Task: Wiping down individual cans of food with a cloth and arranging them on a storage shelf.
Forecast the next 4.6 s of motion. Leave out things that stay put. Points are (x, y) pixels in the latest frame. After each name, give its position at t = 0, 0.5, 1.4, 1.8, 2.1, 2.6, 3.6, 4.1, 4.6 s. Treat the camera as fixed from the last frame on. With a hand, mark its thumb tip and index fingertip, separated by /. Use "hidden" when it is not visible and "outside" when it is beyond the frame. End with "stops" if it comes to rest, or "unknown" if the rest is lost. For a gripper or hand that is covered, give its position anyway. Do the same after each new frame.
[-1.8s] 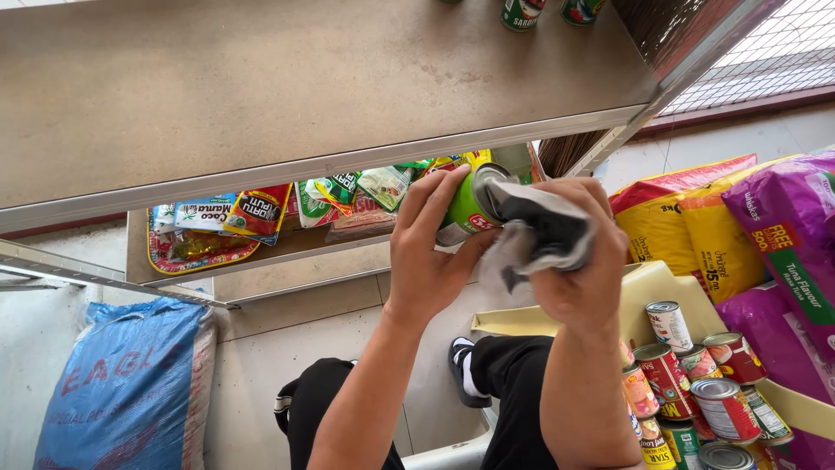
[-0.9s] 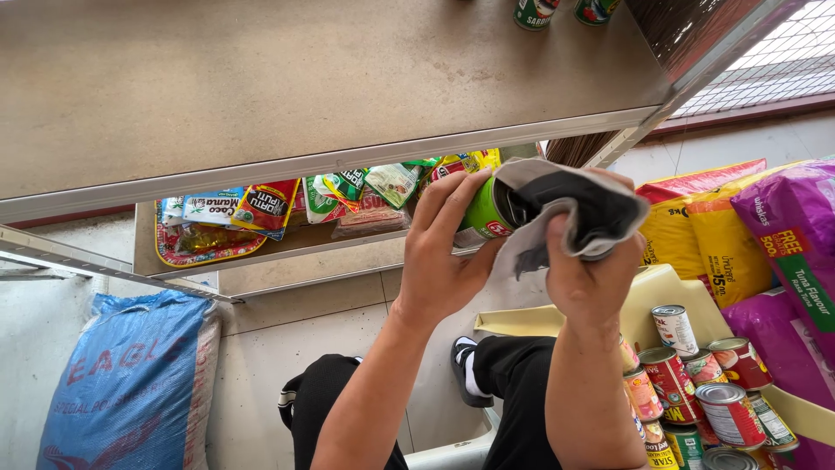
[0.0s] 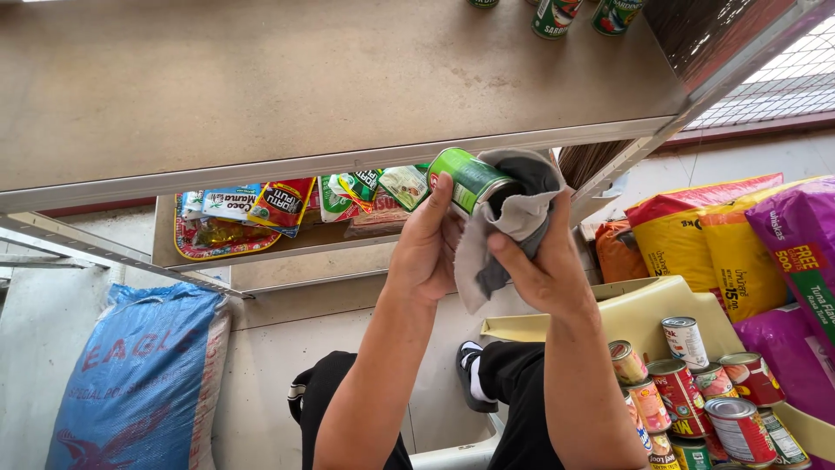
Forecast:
green 555 sardine can: (470, 183) (473, 191) (460, 215) (494, 231) (527, 207) (506, 64) (509, 33) (500, 22) (495, 20)
gray and black cloth: (511, 222) (530, 222) (491, 281) (476, 302) (475, 306) (473, 300) (473, 310) (474, 313) (474, 317)
left hand: (442, 177)/(475, 175) (454, 182)/(483, 173) (445, 203)/(467, 191) (488, 231)/(493, 200) (538, 232)/(509, 165) (526, 83)/(488, 33) (552, 98)/(507, 55) (554, 70)/(500, 43) (548, 66)/(494, 41)
right hand: (508, 232)/(535, 173) (516, 226)/(547, 165) (479, 278)/(483, 235) (465, 302)/(466, 273) (469, 304)/(463, 265) (468, 303)/(464, 263) (463, 313)/(458, 275) stops

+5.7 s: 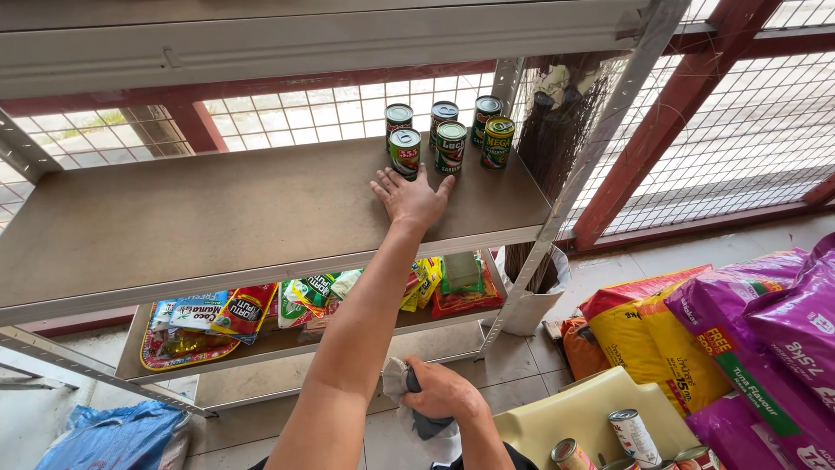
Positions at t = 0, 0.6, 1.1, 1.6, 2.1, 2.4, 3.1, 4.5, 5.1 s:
gray and black cloth: (412, 396) (405, 365) (414, 348) (412, 341) (447, 346) (431, 342) (420, 343) (427, 404) (459, 294)
yellow and green Mega can: outside outside outside outside outside outside outside (426, 323) (408, 315)
left hand: (454, 179)/(423, 162) (647, 423)/(642, 373) outside outside outside outside outside (415, 326)/(443, 320) (385, 304)/(408, 305)
right hand: (404, 403)/(404, 364) (414, 392)/(417, 367) (423, 375)/(420, 350) (421, 373)/(417, 343) (457, 376)/(454, 342) (438, 374)/(438, 342) (427, 375)/(430, 343) (413, 365)/(416, 326) (466, 283)/(465, 274)

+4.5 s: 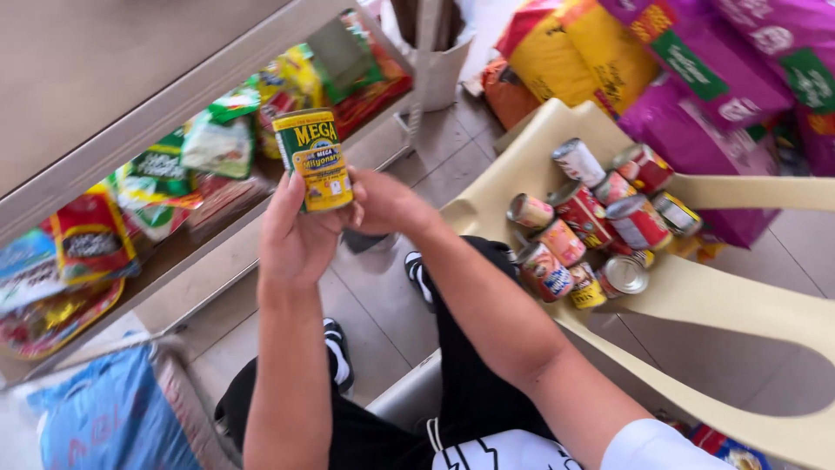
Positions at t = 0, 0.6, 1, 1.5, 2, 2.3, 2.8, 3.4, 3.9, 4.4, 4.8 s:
gray and black cloth: (365, 242) (336, 106) (240, 183) (246, 184) (290, 151) (233, 201) (243, 197) (303, 133) (287, 154) (276, 157) (301, 136)
yellow and green Mega can: (314, 161) (258, 175) (261, 178) (264, 181) (268, 185) (264, 189) (259, 195) (252, 202) (240, 196) (236, 199) (238, 191)
left hand: (297, 172)/(331, 148) (251, 160)/(287, 147) (252, 168)/(279, 137) (251, 173)/(280, 145) (259, 171)/(292, 152) (253, 175)/(284, 150) (243, 180)/(273, 158) (245, 184)/(278, 163) (254, 189)/(261, 159) (240, 178)/(254, 148) (226, 175)/(261, 142)
right hand: (333, 211)/(314, 167) (335, 86)/(331, 72) (233, 199)/(203, 123) (236, 209)/(216, 119) (265, 187)/(266, 100) (229, 223)/(208, 111) (238, 222)/(220, 112) (273, 157)/(293, 95) (268, 190)/(264, 112) (258, 193)/(271, 95) (275, 165)/(292, 100)

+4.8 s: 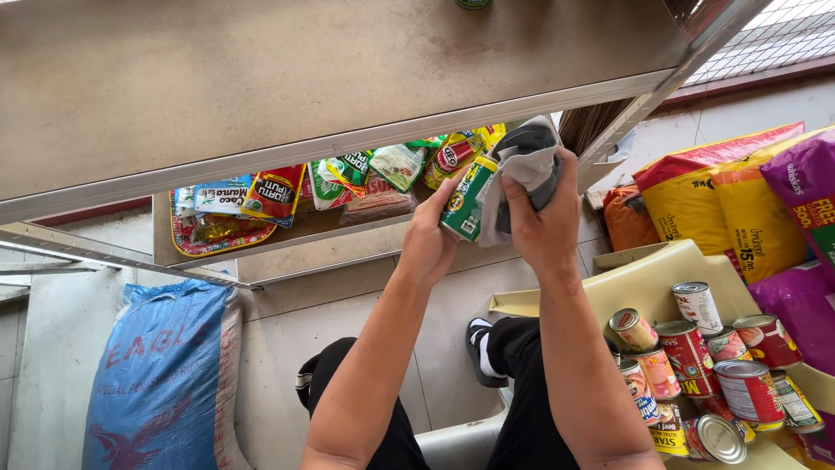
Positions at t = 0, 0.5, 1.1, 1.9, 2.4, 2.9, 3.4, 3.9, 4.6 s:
gray and black cloth: (523, 176) (506, 179) (497, 202) (517, 187) (516, 185) (531, 180) (517, 188) (532, 175) (509, 207)
yellow and green Mega can: (471, 197) (475, 196) (475, 199) (474, 213) (473, 210) (479, 205) (481, 214) (484, 206) (489, 193)
left hand: (443, 181)/(474, 168) (467, 200)/(473, 169) (463, 195)/(477, 169) (459, 197)/(482, 175) (468, 205)/(479, 169) (463, 193)/(482, 164) (476, 202)/(487, 188) (463, 195)/(483, 171) (470, 201)/(479, 168)
right hand: (493, 189)/(529, 149) (495, 192)/(526, 143) (476, 224)/(511, 146) (494, 196)/(525, 155) (488, 202)/(519, 162) (512, 186)/(533, 158) (498, 199)/(515, 172) (510, 186)/(531, 161) (483, 222)/(518, 154)

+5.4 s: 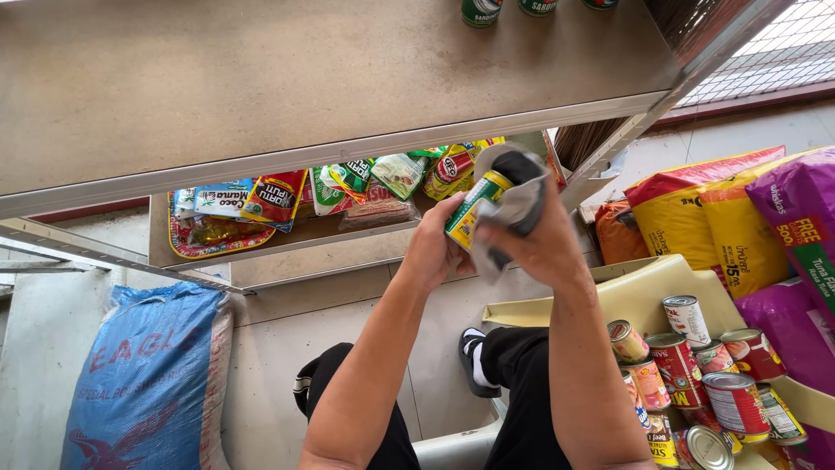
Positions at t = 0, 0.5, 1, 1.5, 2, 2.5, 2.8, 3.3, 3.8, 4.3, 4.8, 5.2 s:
gray and black cloth: (511, 202) (496, 219) (484, 221) (489, 217) (485, 224) (505, 206) (498, 218) (540, 197) (503, 216) (519, 205) (499, 214) (532, 199)
yellow and green Mega can: (476, 210) (470, 208) (465, 204) (467, 201) (470, 204) (467, 229) (469, 227) (472, 234) (472, 230) (474, 231) (482, 215) (489, 220)
left hand: (456, 195)/(485, 204) (454, 199)/(479, 183) (446, 193)/(477, 185) (447, 195)/(477, 193) (449, 196)/(480, 199) (454, 199)/(480, 196) (454, 198)/(480, 192) (466, 207)/(486, 198) (462, 203)/(481, 196) (473, 207)/(487, 199) (465, 201)/(481, 187) (472, 204)/(491, 192)
right hand: (488, 217)/(519, 168) (471, 236)/(504, 163) (459, 248)/(504, 158) (461, 241)/(505, 160) (465, 248)/(495, 170) (482, 226)/(504, 178) (470, 237)/(496, 181) (510, 206)/(525, 184) (485, 233)/(500, 186) (499, 215)/(518, 179) (481, 217)/(511, 165) (520, 193)/(545, 166)

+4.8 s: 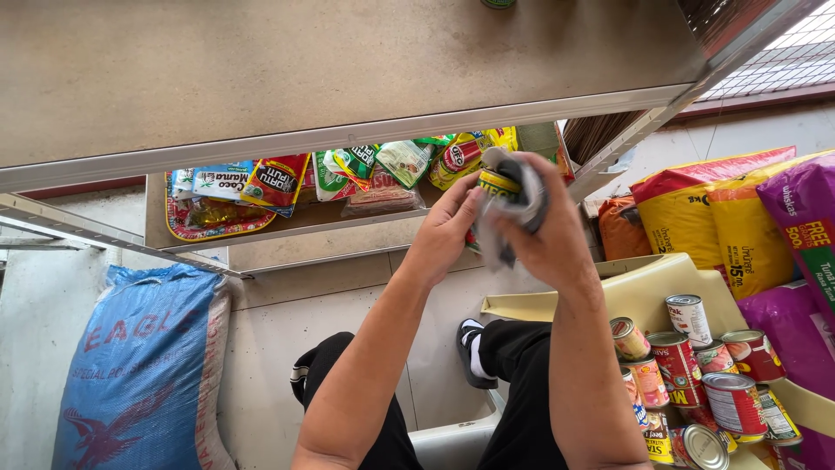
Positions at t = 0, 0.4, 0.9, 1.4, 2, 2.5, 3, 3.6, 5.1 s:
gray and black cloth: (511, 204) (545, 190) (492, 212) (508, 206) (519, 200) (528, 190) (525, 188) (522, 194) (519, 216)
yellow and green Mega can: (492, 205) (498, 210) (484, 174) (480, 206) (485, 207) (481, 210) (487, 222) (497, 238) (491, 245)
left hand: (475, 189)/(492, 176) (482, 193)/(501, 181) (471, 196)/(489, 173) (472, 203)/(485, 175) (484, 207)/(491, 169) (484, 205)/(489, 175) (523, 257)/(507, 183) (532, 270)/(513, 210) (514, 268)/(508, 212)
right hand: (492, 207)/(526, 154) (534, 183)/(561, 157) (475, 227)/(523, 152) (489, 216)/(521, 160) (492, 221)/(521, 159) (515, 188)/(531, 166) (523, 203)/(522, 175) (516, 221)/(518, 182) (510, 232)/(518, 170)

